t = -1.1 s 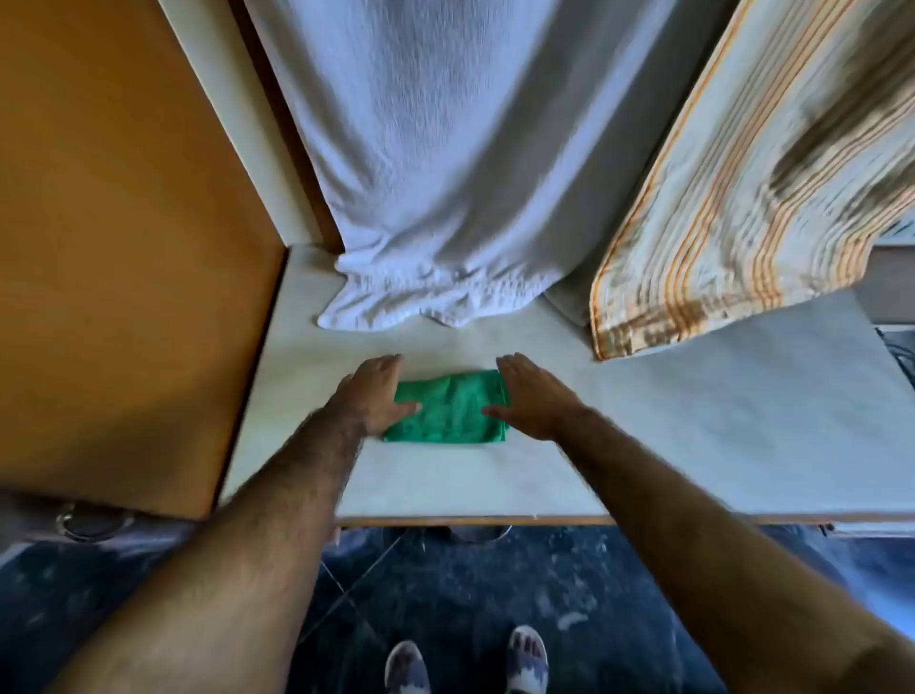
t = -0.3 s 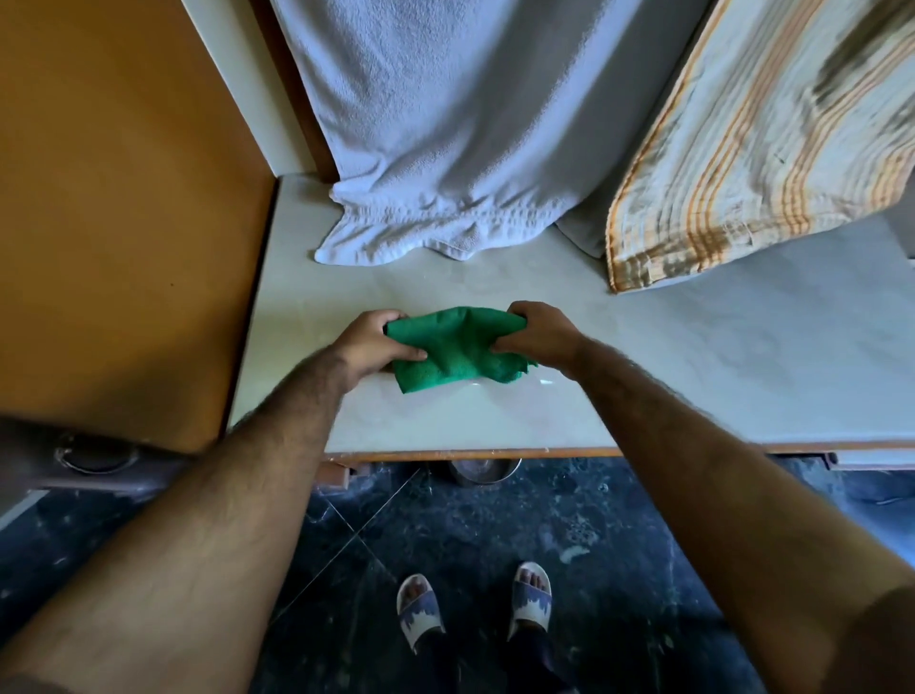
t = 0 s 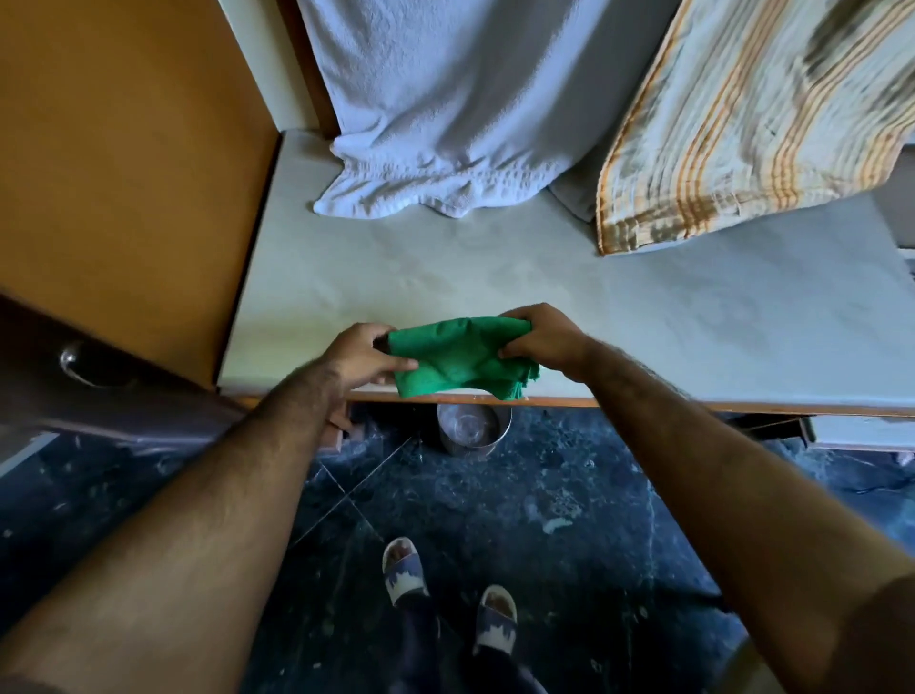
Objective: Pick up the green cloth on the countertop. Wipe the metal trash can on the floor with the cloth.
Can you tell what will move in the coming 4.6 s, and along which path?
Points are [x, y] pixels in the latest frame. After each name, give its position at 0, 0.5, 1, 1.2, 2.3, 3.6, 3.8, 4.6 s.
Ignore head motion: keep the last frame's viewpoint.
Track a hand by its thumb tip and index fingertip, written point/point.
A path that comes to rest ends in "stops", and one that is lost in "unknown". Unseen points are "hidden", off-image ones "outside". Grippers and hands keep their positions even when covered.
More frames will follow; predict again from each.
green cloth: [460, 355] [451, 474] [415, 463] [408, 454] [417, 441] [436, 439] [442, 425] [465, 424]
perforated metal trash can: [473, 426] [473, 426] [473, 426] [473, 426] [452, 454] [457, 454] [452, 448] [448, 454]
left hand: [415, 365]/[412, 344] [410, 462]/[405, 456] [410, 455]/[425, 455] [402, 440]/[415, 441] [420, 433]/[410, 427] [439, 438]/[430, 425] [444, 416]/[440, 412] [467, 411]/[468, 408]
right hand: [508, 358]/[495, 337] [473, 471]/[482, 465] [412, 497]/[409, 478] [433, 453]/[439, 433] [469, 445]/[469, 439] [489, 435]/[487, 435] [474, 447]/[472, 444] [465, 462]/[462, 455]

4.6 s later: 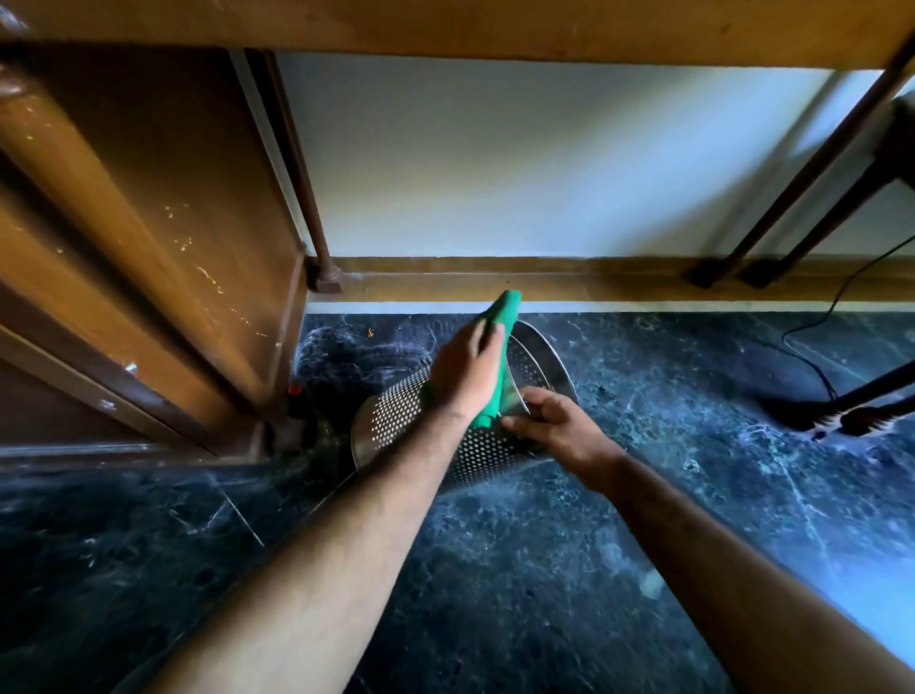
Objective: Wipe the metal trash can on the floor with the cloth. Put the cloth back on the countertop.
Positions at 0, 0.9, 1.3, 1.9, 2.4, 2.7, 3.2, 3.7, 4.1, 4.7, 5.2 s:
green cloth: [493, 358] [472, 399] [465, 367] [424, 424] [465, 350] [403, 371] [377, 354] [393, 315] outside hidden hidden
perforated metal trash can: [466, 412] [484, 422] [475, 434] [481, 440] [498, 407] [492, 391] [480, 384] outside stops
left hand: [499, 323]/[497, 331] [472, 392]/[461, 373] [471, 326]/[473, 335] [435, 375]/[432, 391] [457, 315]/[454, 305] [385, 345]/[395, 345] [345, 324]/[370, 326] [363, 289]/[391, 290] outside/[168, 148] unknown
right hand: [504, 427]/[497, 413] [515, 373]/[508, 374] [493, 415]/[487, 412] [489, 414]/[484, 406] [488, 401]/[486, 395] [473, 411]/[470, 401] [449, 426]/[445, 410] [414, 407]/[408, 314] unknown

